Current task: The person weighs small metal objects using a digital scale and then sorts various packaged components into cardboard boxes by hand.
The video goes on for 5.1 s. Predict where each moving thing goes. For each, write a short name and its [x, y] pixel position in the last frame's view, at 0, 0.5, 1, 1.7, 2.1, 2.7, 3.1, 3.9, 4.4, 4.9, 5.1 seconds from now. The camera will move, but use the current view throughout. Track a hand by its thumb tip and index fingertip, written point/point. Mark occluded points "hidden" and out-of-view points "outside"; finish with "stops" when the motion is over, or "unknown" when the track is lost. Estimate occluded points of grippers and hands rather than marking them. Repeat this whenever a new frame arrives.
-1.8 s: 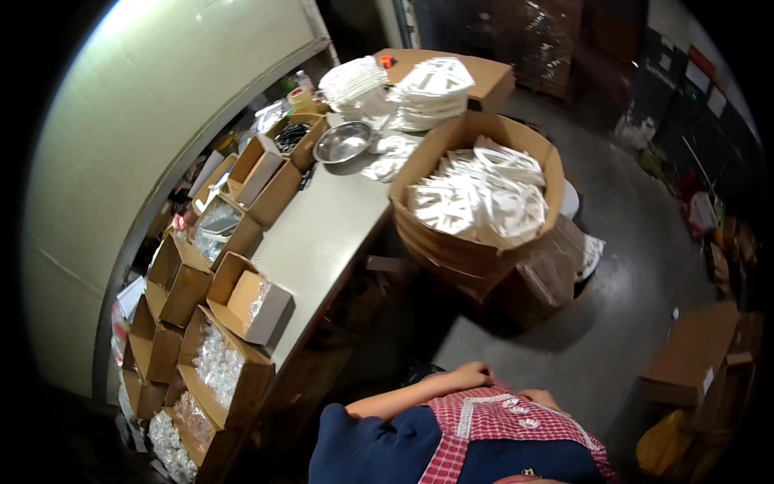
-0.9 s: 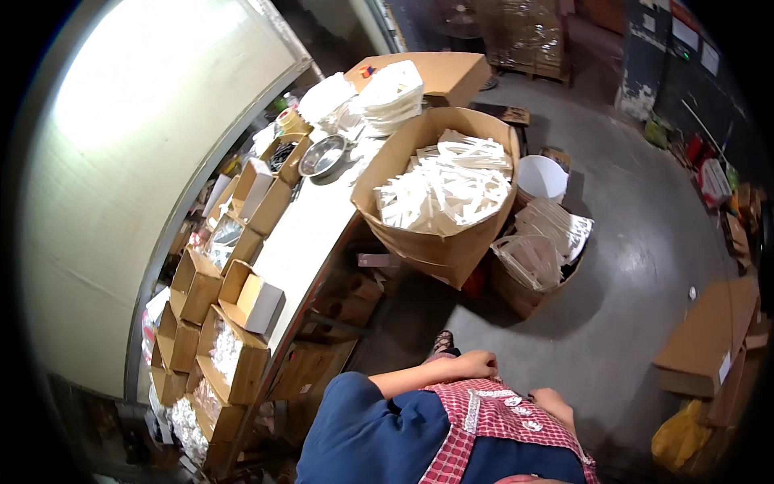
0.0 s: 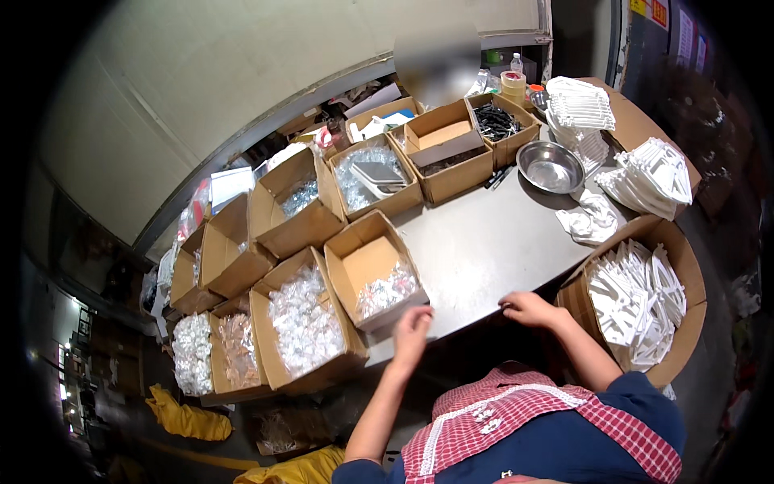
digital scale: [379, 178] [369, 181] [393, 165] [473, 245] [484, 258] stops
small shallow cardboard box: [443, 134] [443, 134] [443, 134] [447, 146] [462, 219] [466, 221] stops
left hand: [427, 317]/[430, 312] [363, 196]/[357, 199] [372, 199]/[376, 200] [465, 275]/[452, 267] [472, 291]/[455, 279] [476, 294]/[472, 274] [474, 302]/[469, 278] [452, 316]/[444, 309] stops
right hand: [505, 313]/[501, 304] [472, 259]/[471, 241] [494, 218]/[490, 211] [496, 166]/[499, 159] [515, 233]/[512, 223] [526, 247]/[519, 242] [523, 267]/[518, 265] [510, 217]/[509, 206] [520, 206]/[519, 204] [519, 268]/[506, 259] [518, 267]/[507, 258]

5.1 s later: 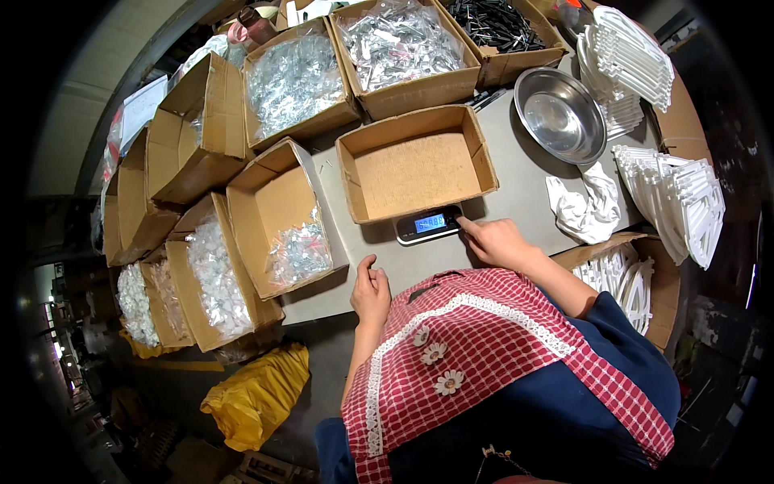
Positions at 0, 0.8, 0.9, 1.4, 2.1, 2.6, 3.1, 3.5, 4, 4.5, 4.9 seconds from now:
right hand: [473, 238]/[463, 219] [471, 236]/[464, 220] [471, 237]/[464, 221] [470, 237]/[463, 220] [471, 235]/[465, 220] [470, 235]/[465, 220] [469, 235]/[468, 229] [470, 258]/[473, 255] [470, 257]/[472, 255] [527, 302]/[521, 293] [660, 394]/[649, 391]

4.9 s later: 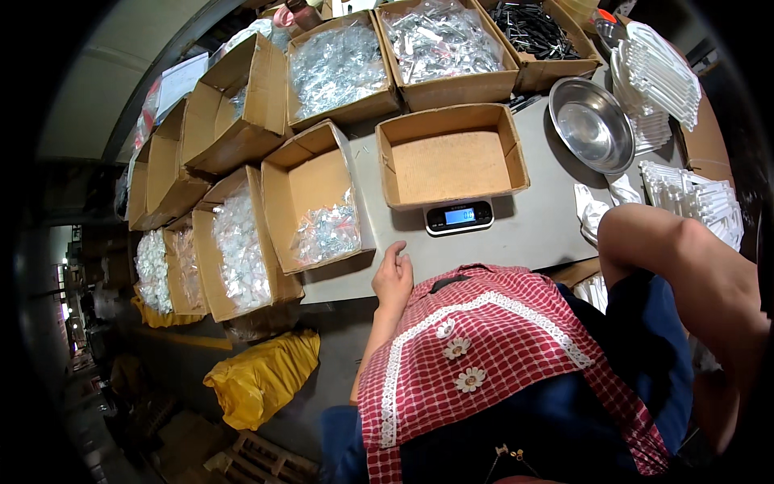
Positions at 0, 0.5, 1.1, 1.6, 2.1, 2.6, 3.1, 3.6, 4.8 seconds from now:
left hand: [407, 258]/[403, 246] [393, 271]/[397, 263] [170, 238]/[173, 226] [165, 185]/[163, 183] [187, 198]/[187, 198] [185, 195]/[184, 194] [171, 133]/[175, 129] [221, 121]/[223, 125] [251, 69]/[252, 75]
right hand: [674, 388]/[664, 384] [647, 368]/[630, 364] [392, 425]/[362, 408] [362, 258]/[352, 234] [502, 279]/[496, 263] [485, 306]/[480, 300] [511, 278]/[511, 276] [488, 285]/[499, 273] [471, 271]/[478, 263]

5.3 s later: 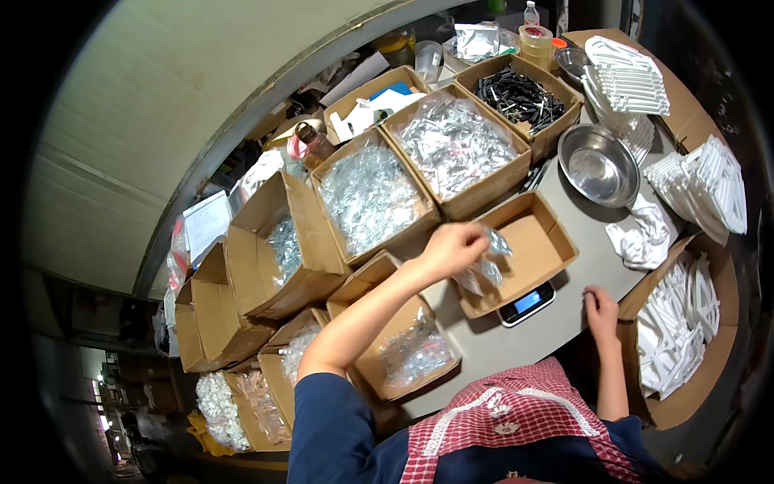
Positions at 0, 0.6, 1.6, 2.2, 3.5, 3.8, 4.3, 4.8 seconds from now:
small bag of gray metal fittings: [469, 280] [486, 296] [486, 296] hidden hidden hidden hidden hidden
small bag of silver screws: [487, 271] [502, 282] [502, 282] hidden hidden hidden hidden hidden
small bag of bluish metal brackets: [497, 244] [512, 251] [512, 251] [512, 251] [512, 251] [512, 251] hidden hidden
small bag of white plastic parts: hidden hidden hidden hidden hidden [331, 365] [300, 390] hidden
left hand: [475, 230]/[475, 230] [380, 184]/[375, 183] [516, 212]/[511, 218] [526, 132]/[518, 129] [361, 357]/[370, 345] [338, 367]/[332, 363] [290, 386]/[293, 388] [274, 414]/[266, 415]
right hand: [589, 296]/[588, 291] [594, 287]/[592, 276] [587, 288]/[587, 288] [587, 296]/[588, 293] [587, 286]/[586, 279] [573, 303]/[574, 293] [575, 300]/[577, 286] [580, 289]/[583, 274]

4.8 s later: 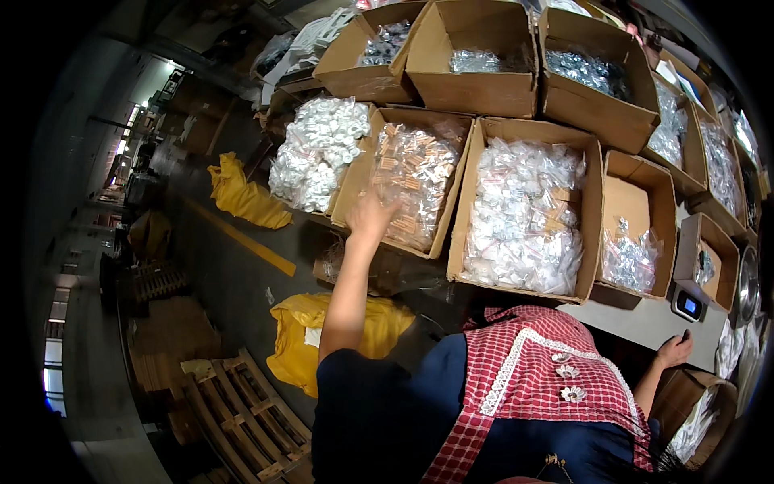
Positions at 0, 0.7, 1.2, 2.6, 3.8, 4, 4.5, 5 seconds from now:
small bag of wooden dowels: [387, 200] [300, 186] [349, 167] [717, 280] hidden hidden hidden hidden
small bag of white caps: hidden [283, 177] [390, 139] hidden hidden hidden hidden hidden
pile of bagged white plastic parts: [524, 218] [524, 218] [524, 218] [524, 218] [524, 218] [532, 226] [519, 245] [520, 248]
left hand: [393, 197]/[375, 193] [289, 170]/[284, 168] [347, 138]/[367, 138] [510, 272]/[516, 259] [496, 237]/[500, 230] [509, 184]/[507, 161] [518, 216]/[521, 196] [529, 201]/[523, 178]
right hand: [681, 337]/[689, 330] [683, 334]/[690, 329] [676, 337]/[685, 333] [668, 325]/[669, 314] [601, 227]/[606, 216] [560, 172]/[559, 150] [538, 235]/[533, 205] [527, 210]/[529, 178]

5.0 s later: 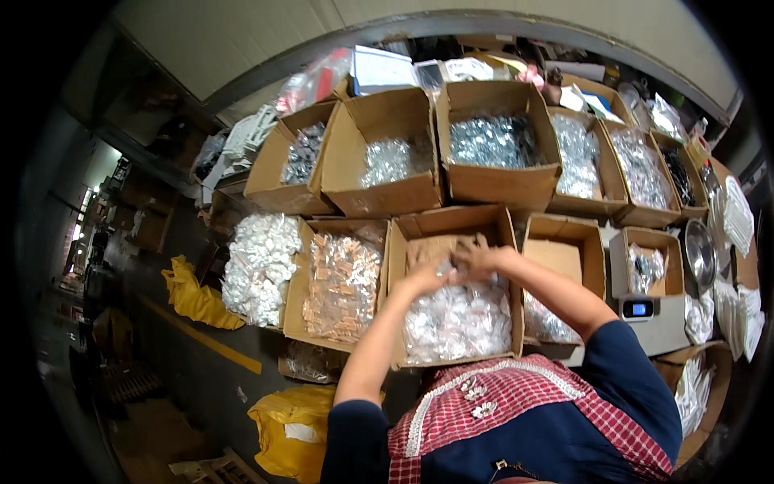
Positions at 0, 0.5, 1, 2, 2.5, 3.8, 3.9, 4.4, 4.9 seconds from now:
left hand: [456, 276]/[448, 254] [461, 351]/[457, 319] [457, 273]/[451, 247] [362, 244]/[355, 229] [379, 300]/[372, 288] [389, 317]/[395, 303] [407, 319]/[414, 304] [501, 325]/[516, 309] [472, 279]/[466, 247]
right hand: [454, 287]/[453, 253] [472, 352]/[465, 315] [464, 352]/[453, 311] [449, 299]/[446, 267] [366, 259]/[365, 246] [469, 266]/[468, 244] [490, 277]/[488, 256] [562, 311]/[560, 295] [546, 281]/[544, 262]

